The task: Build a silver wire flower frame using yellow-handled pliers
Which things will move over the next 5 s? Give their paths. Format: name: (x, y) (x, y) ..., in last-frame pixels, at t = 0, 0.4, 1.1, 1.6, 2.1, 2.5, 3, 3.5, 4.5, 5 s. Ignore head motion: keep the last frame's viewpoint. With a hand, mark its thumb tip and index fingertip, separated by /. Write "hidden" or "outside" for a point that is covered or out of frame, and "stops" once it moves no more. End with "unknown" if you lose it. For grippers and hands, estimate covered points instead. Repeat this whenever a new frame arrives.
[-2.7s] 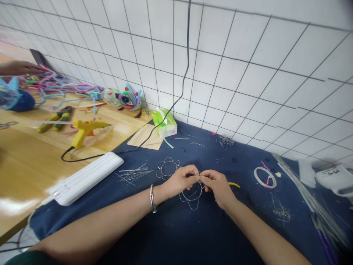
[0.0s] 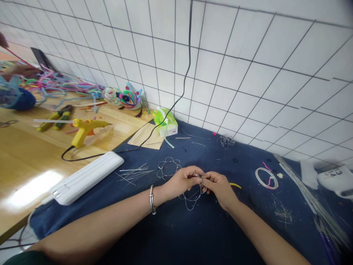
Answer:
left hand: (202, 180)/(205, 178) (202, 178)/(204, 176) (198, 175)/(199, 174) (197, 175)/(198, 174) (197, 175)/(198, 178) (197, 175)/(199, 177) (196, 175)/(198, 177) (198, 177)/(199, 179) (196, 176)/(198, 179) (192, 174)/(196, 177)
right hand: (203, 180)/(202, 182) (202, 181)/(201, 182) (200, 187)/(201, 179) (202, 185)/(203, 183) (204, 185)/(203, 183) (204, 185)/(202, 183) (201, 189)/(197, 183) (203, 189)/(199, 186) (201, 190)/(197, 185) (199, 191)/(196, 186)

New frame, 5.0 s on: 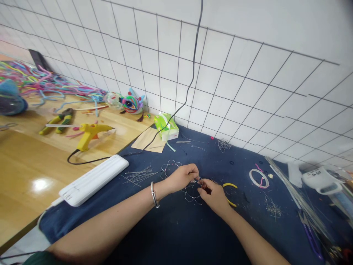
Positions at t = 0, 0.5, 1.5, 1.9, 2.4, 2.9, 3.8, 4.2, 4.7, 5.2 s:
silver wire flower frame: (194, 190) (192, 191) (191, 191) (190, 191) (184, 188) (185, 186) (185, 185) (182, 185) (178, 187) (178, 188)
yellow-handled pliers: (228, 191) (228, 191) (228, 191) (228, 191) (219, 187) (198, 193) (200, 190) (196, 187) (193, 187) (192, 185)
left hand: (195, 174)/(198, 178) (194, 175)/(198, 178) (194, 175)/(197, 179) (193, 175)/(196, 179) (189, 171)/(193, 175) (189, 169)/(192, 171) (186, 169)/(189, 172) (185, 171)/(187, 173) (184, 172)/(186, 175) (183, 173)/(185, 176)
right hand: (202, 189)/(198, 186) (200, 189)/(198, 185) (201, 189)/(196, 185) (201, 190)/(198, 183) (224, 194)/(222, 185) (198, 196)/(198, 190) (201, 193)/(200, 186) (201, 194)/(200, 183) (200, 194)/(197, 184) (200, 193)/(196, 183)

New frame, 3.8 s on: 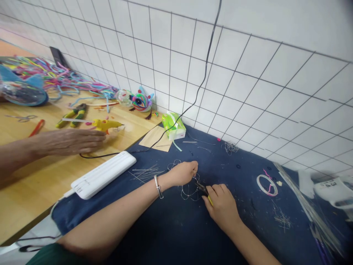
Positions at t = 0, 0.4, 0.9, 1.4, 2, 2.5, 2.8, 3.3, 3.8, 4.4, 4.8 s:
silver wire flower frame: (191, 187) (188, 186) (184, 189) (184, 190) (183, 188) (183, 188) (183, 188) (186, 186) (190, 183) (194, 178) (198, 177)
yellow-handled pliers: (207, 194) (203, 190) (200, 190) (200, 188) (199, 186) (197, 184) (197, 183) (200, 182) (206, 185) (211, 185) (213, 182)
left hand: (193, 171)/(196, 174) (192, 172)/(194, 174) (191, 174)/(193, 177) (190, 174)/(192, 178) (190, 175)/(191, 178) (189, 175)/(191, 177) (189, 175)/(191, 177) (191, 170)/(193, 174) (193, 167)/(197, 171) (198, 167)/(200, 171) (202, 170)/(204, 172)
right hand: (207, 196)/(207, 189) (207, 197)/(207, 186) (206, 198)/(203, 187) (206, 196)/(203, 186) (208, 192)/(202, 184) (210, 191)/(200, 184) (210, 190)/(200, 183) (210, 187)/(203, 180) (208, 188)/(208, 180) (211, 188)/(211, 181) (215, 188)/(214, 178)

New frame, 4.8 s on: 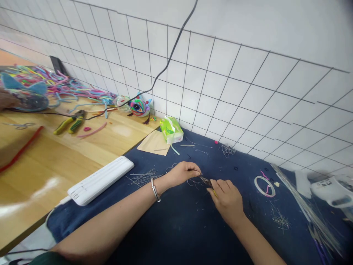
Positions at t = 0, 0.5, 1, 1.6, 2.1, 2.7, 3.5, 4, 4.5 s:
silver wire flower frame: (195, 180) (197, 179) (196, 179) (198, 178) (204, 188) (203, 187) (196, 182) (192, 187) (191, 191)
yellow-handled pliers: (209, 184) (212, 188) (209, 191) (212, 190) (215, 187) (214, 187) (213, 189) stops
left hand: (199, 173)/(201, 174) (200, 172)/(202, 176) (201, 174)/(203, 178) (200, 170)/(200, 171) (207, 179)/(205, 180) (206, 177)/(205, 180) (201, 171)/(201, 173) (202, 177)/(202, 178) (202, 180)/(201, 181)
right hand: (212, 190)/(211, 181) (211, 191)/(210, 187) (213, 187)/(204, 195) (212, 194)/(211, 184) (211, 188)/(210, 185) (211, 188)/(209, 187) stops

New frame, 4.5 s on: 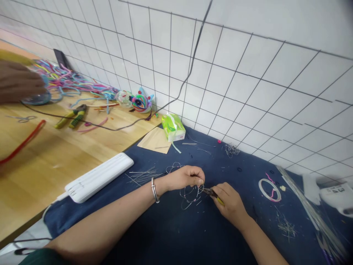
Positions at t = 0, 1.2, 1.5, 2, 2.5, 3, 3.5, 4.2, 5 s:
silver wire flower frame: (191, 194) (202, 178) (202, 178) (202, 184) (205, 186) (206, 185) (205, 183) stops
yellow-handled pliers: (215, 195) (217, 188) (217, 189) (219, 189) (218, 190) (218, 191) (218, 190) (218, 190) (216, 188)
left hand: (204, 182)/(203, 184) (204, 171)/(204, 173) (202, 169)/(202, 171) (203, 172)/(202, 173) (204, 177)/(201, 175) (204, 177)/(205, 175) (201, 173)/(201, 174) (201, 175)/(201, 178) (203, 175)/(201, 178)
right hand: (215, 196)/(211, 192) (216, 191)/(217, 184) stops

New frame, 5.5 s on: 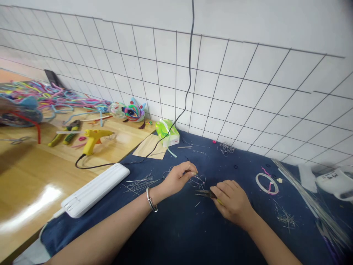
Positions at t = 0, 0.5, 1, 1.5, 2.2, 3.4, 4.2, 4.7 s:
silver wire flower frame: (197, 181) (195, 189) (195, 189) (194, 192) (196, 190) (206, 185) stops
yellow-handled pliers: (211, 195) (215, 190) (214, 191) (214, 192) (214, 191) (218, 188) stops
left hand: (195, 172)/(196, 176) (196, 176)/(199, 179) (195, 176)/(199, 179) (194, 180)/(200, 181) (194, 180)/(200, 181) (201, 183)/(203, 185) stops
right hand: (215, 196)/(211, 189) (214, 193)/(212, 187) (214, 195)/(211, 190) (214, 196)/(210, 193) (214, 195)/(211, 193) (215, 190)/(212, 187) stops

